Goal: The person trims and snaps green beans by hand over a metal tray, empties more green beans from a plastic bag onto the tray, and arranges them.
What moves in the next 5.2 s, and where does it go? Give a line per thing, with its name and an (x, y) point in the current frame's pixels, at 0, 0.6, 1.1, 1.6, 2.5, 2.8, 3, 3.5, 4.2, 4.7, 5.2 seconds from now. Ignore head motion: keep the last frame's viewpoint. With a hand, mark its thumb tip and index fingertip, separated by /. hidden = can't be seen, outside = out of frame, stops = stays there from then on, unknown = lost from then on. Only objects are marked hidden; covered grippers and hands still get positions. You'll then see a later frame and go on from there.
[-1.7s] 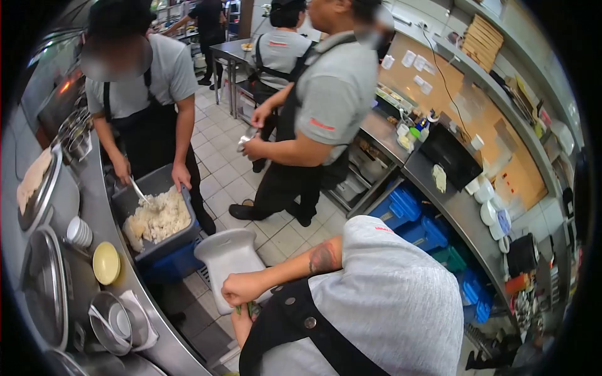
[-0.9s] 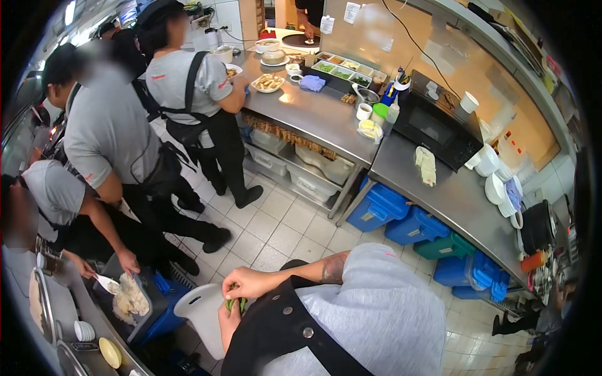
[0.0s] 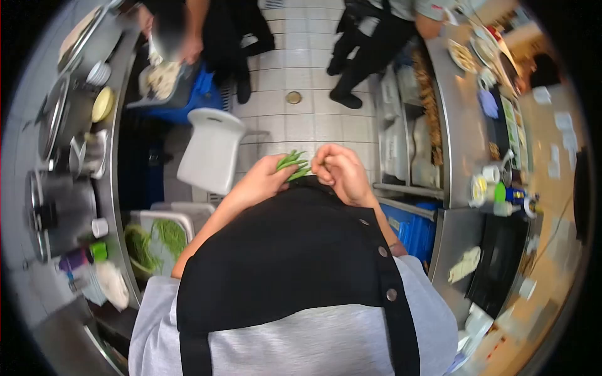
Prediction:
handful of green beans: (293, 165) (242, 184) (159, 237) (138, 277) (130, 295) (131, 296) (131, 295) (127, 303) (135, 296) (149, 281) (172, 273)
left hand: (296, 167)/(295, 175) (242, 185)/(239, 191) (158, 236)/(168, 237) (137, 276)/(144, 281) (135, 296)/(138, 295) (134, 299)/(136, 298) (135, 294)/(138, 293) (123, 299)/(125, 293) (129, 300)/(127, 296) (144, 285)/(143, 284) (176, 278)/(172, 277)
right hand: (328, 160)/(320, 159) (247, 176)/(246, 173) (146, 205)/(148, 213) (134, 266)/(136, 265) (122, 291)/(125, 294) (126, 294)/(128, 292) (125, 293)/(127, 291) (114, 272)/(118, 273) (130, 285)/(134, 283) (142, 278)/(144, 276) (161, 262)/(159, 266)

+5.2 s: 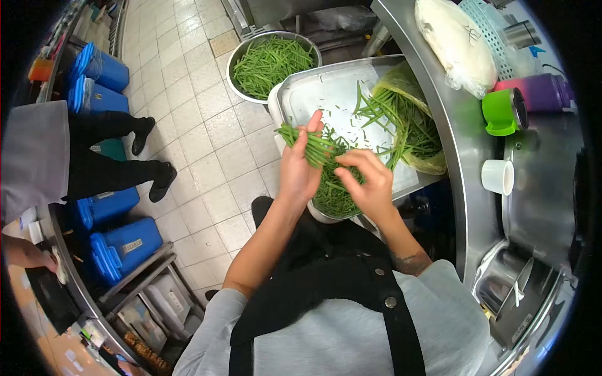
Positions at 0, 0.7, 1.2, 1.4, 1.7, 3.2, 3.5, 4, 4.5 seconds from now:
handful of green beans: (309, 146) (345, 225) (357, 226) (354, 208) (353, 202) (336, 211) (338, 216) (337, 214) (345, 219)
left hand: (300, 129)/(310, 127) (346, 220)/(351, 213) (345, 217)/(359, 215) (351, 208)/(360, 202) (353, 199)/(360, 196) (327, 202)/(342, 184) (330, 207)/(346, 191) (322, 204)/(334, 204) (329, 209)/(344, 209)
right hand: (340, 169)/(344, 158) (375, 223)/(374, 220) (400, 196)/(390, 203) (382, 204)/(376, 197) (369, 208)/(368, 201) (381, 184)/(384, 171) (366, 223)/(362, 219) (362, 219)/(356, 216) (364, 224)/(359, 222)

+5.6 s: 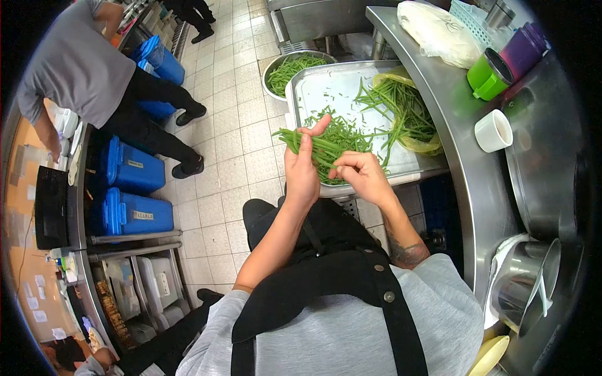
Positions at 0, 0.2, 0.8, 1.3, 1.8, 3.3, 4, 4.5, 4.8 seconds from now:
handful of green beans: (312, 149) (315, 150) (309, 150) (323, 156) (318, 156) (310, 150) (252, 151) hidden hidden
left hand: (304, 134)/(315, 134) (303, 135)/(317, 135) (301, 136)/(312, 138) (311, 138)/(325, 137) (305, 137)/(319, 134) (299, 142)/(312, 139) (253, 139)/(254, 142) (277, 84)/(270, 93) (273, 167)/(260, 159)
right hand: (340, 168)/(334, 174) (339, 174)/(334, 183) (338, 159)/(333, 156) (348, 155)/(340, 157) (341, 180)/(338, 184) (334, 154)/(330, 154) (342, 154)/(349, 129) (340, 153)/(344, 129) unknown

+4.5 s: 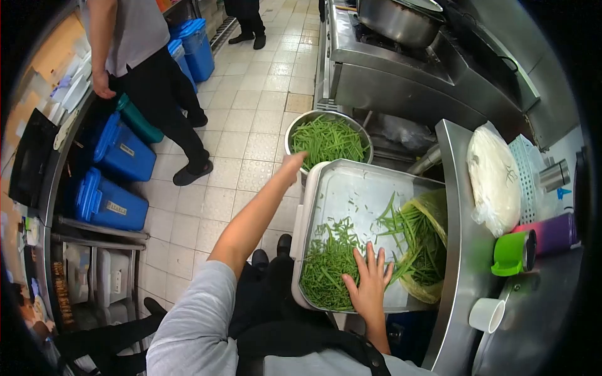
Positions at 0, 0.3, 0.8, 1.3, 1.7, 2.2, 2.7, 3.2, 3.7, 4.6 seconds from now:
yellow plastic bag: (423, 244) (423, 244) (423, 244) (423, 244) (430, 236) (424, 226) (423, 224) (425, 224) (395, 197) (491, 208)
rectangular metal tray: (372, 235) (372, 235) (372, 235) (372, 235) (374, 236) (380, 245) (380, 245) (374, 245) stops
pile of untrimmed green beans: (416, 242) (416, 242) (416, 242) (416, 242) (416, 242) (416, 242) (416, 242) (412, 249) (389, 233) (415, 281)
left hand: (305, 153)/(292, 157) (264, 229)/(254, 216) (285, 246)/(283, 245) (273, 246)/(277, 247) (306, 283)/(310, 280) (293, 288)/(293, 280) (306, 284)/(304, 276) (305, 250)/(294, 232) (377, 185)/(373, 181) (458, 128)/(455, 127)

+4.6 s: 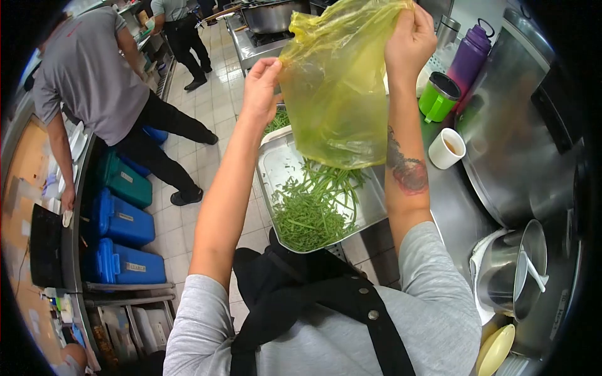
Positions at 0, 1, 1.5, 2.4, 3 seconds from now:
yellow plastic bag: (339, 85) (368, 148) (369, 141) (362, 133) (362, 133)
pile of untrimmed green beans: (336, 176) (336, 176) (334, 156) (320, 159) (320, 159)
left hand: (279, 62)/(279, 64) (281, 138)/(276, 132) (327, 166)/(321, 133) (314, 199)/(308, 178) (315, 221)/(320, 208)
right hand: (406, 7)/outside (382, 136)/(386, 132) (395, 165)/(401, 163) (351, 195)/(369, 163) (361, 183)/(366, 169)

